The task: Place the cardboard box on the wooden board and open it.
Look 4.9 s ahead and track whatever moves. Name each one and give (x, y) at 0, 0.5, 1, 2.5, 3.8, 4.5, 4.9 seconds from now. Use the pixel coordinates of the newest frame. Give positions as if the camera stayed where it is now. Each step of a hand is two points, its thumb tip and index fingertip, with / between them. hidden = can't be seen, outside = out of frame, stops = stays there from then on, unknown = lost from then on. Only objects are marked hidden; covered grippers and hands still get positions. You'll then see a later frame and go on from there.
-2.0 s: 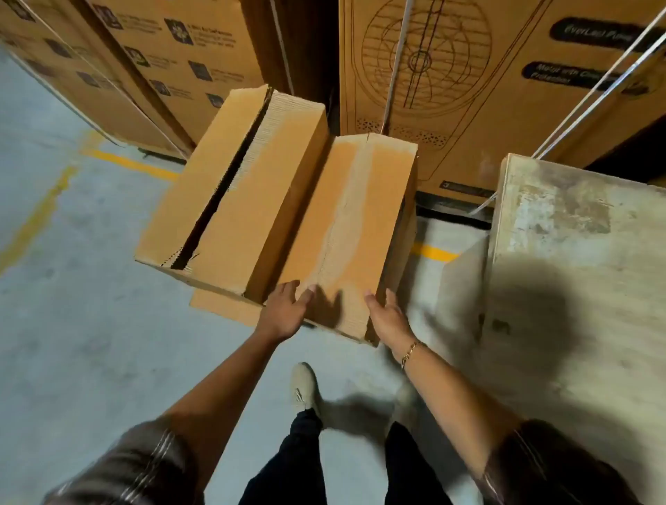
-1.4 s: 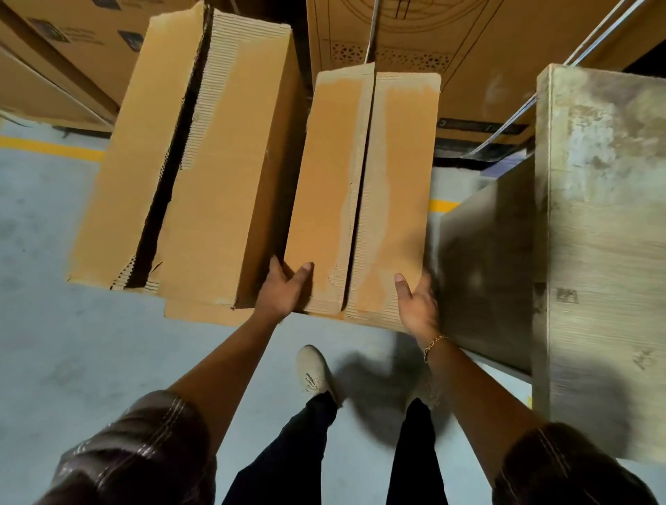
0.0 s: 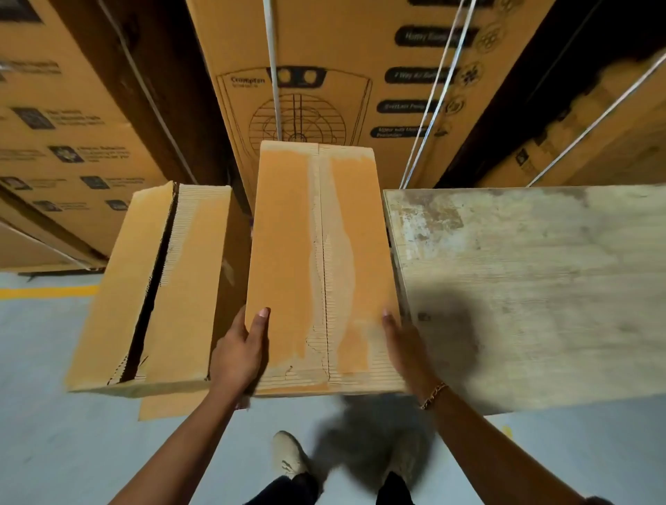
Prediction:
orange-brown Crompton cardboard box with a long pale tape scar: (321, 266) (546, 237) outside outside outside outside outside
left hand: (263, 308)/(255, 303) (482, 277)/(442, 261) outside/(608, 264) outside (665, 300)/(629, 265) outside/(640, 291) outside/(659, 266)
right hand: (386, 309)/(378, 331) (636, 293)/(602, 293) outside outside outside outside outside

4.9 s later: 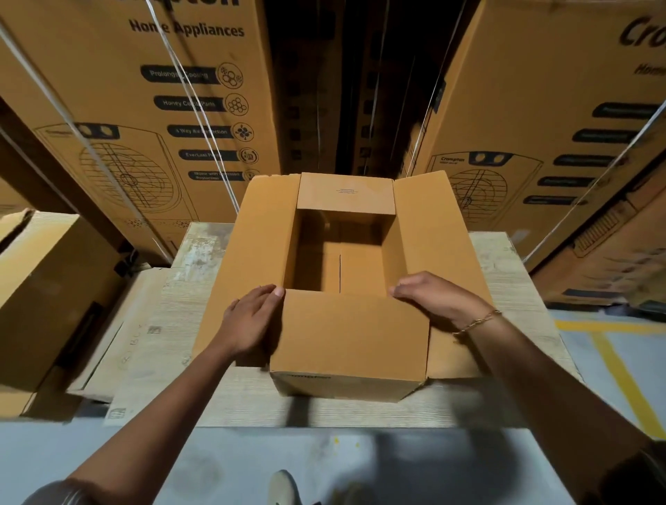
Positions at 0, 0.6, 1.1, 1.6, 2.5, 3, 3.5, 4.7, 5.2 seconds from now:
orange-brown Crompton cardboard box with a long pale tape scar: (347, 283) (352, 299) (346, 290) (346, 288) (346, 272) (344, 276) (376, 262) (361, 277) (306, 270)
left hand: (279, 285)/(276, 285) (306, 393)/(299, 323) (308, 325)/(288, 285) (314, 255)/(300, 219) (304, 259)/(300, 219) (310, 253)/(301, 221) (347, 268)/(335, 253) (334, 300)/(315, 258) (260, 279)/(250, 263)
right hand: (387, 287)/(392, 304) (389, 404)/(391, 376) (382, 393)/(395, 381) (369, 252)/(374, 240) (365, 198)/(372, 184) (437, 241)/(469, 237) (478, 203)/(470, 196) (404, 302)/(409, 292) (316, 276)/(339, 251)

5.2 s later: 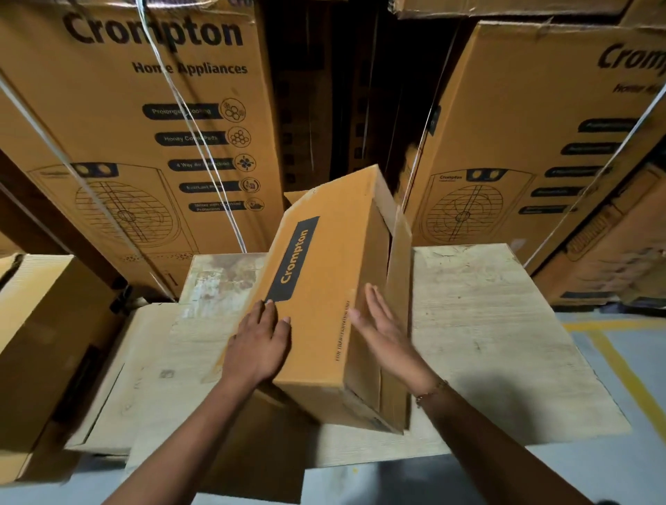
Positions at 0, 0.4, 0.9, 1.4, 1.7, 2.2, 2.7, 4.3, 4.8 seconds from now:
orange-brown Crompton cardboard box with a long pale tape scar: (333, 302) (302, 297) (304, 295) (314, 292) (325, 304) (314, 320) (306, 326) (333, 309) (351, 303)
left hand: (287, 315)/(271, 298) (253, 300)/(252, 301) (280, 301)/(259, 264) (341, 304)/(306, 247) (345, 289)/(312, 247) (333, 280)/(303, 253) (321, 292)/(295, 261) unknown
right hand: (350, 310)/(365, 280) (285, 330)/(304, 294) (310, 325)/(328, 321) (338, 313)/(336, 328) (344, 331)/(353, 337) (311, 476)/(318, 460) (276, 428)/(298, 380) (404, 353)/(418, 333) (419, 438)/(419, 376)

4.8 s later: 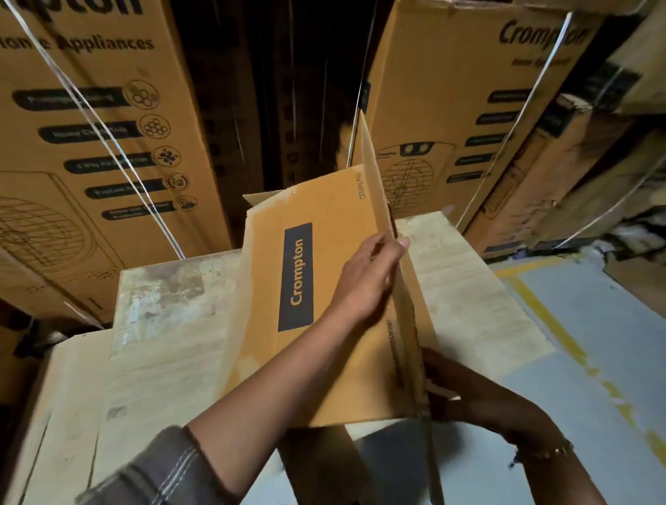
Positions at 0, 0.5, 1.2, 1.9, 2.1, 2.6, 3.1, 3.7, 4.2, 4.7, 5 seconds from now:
orange-brown Crompton cardboard box with a long pale tape scar: (328, 292) (382, 286) (409, 288) (385, 285) (377, 284) (356, 293) (357, 294) (341, 303) (326, 299) (337, 369) (350, 378)
left hand: (407, 236)/(398, 234) (416, 357)/(394, 295) (345, 324)/(352, 280) (351, 339)/(337, 291) (342, 341)/(327, 300) (291, 330)/(247, 324) (271, 371)/(254, 388) (260, 418)/(243, 440) (235, 395)/(229, 408) (260, 501)/outside (276, 487)/(277, 495)
right hand: (416, 406)/(404, 349) (452, 341)/(458, 346) (482, 334)/(486, 330) (462, 341)/(472, 338) (461, 355)/(463, 361) (437, 381)/(450, 387) (433, 393)/(447, 388) (428, 389)/(430, 384) (415, 355)/(414, 363) (442, 404)/(447, 419) (441, 388)/(445, 391)

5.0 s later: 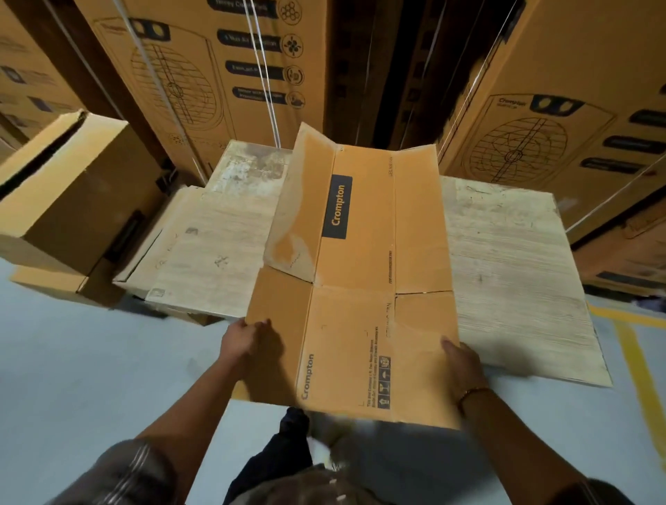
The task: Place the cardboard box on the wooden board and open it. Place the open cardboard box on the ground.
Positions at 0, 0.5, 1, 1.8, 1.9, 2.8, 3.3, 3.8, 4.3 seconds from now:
orange-brown Crompton cardboard box with a long pale tape scar: (356, 279) (267, 274) outside outside outside outside outside outside outside
left hand: (264, 323)/(264, 330) (169, 374)/(175, 383) outside outside outside outside outside outside outside
right hand: (441, 337)/(446, 346) (382, 314)/(390, 332) (156, 354)/(173, 363) outside outside outside outside outside outside

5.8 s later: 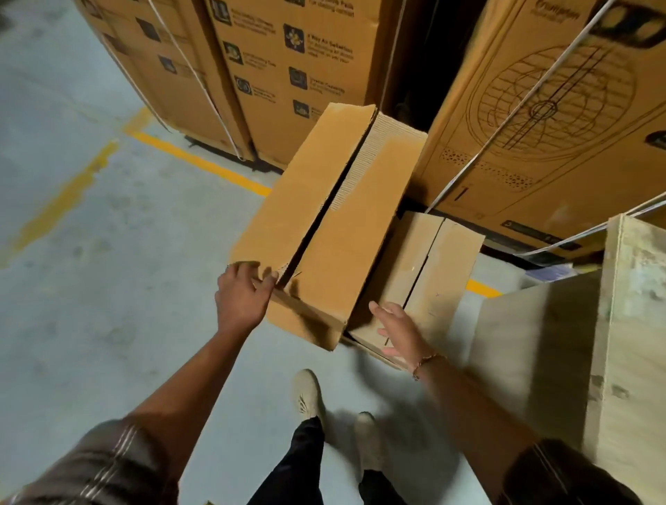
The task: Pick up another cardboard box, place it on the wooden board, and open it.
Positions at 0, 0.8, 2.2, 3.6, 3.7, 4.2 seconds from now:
tan cardboard box with a torn corrugated patch: (328, 208) (337, 180) outside hidden hidden outside
left hand: (274, 273)/(259, 269) (283, 237)/(275, 235) outside outside outside outside
right hand: (371, 302)/(381, 303) (361, 259)/(381, 270) outside unknown

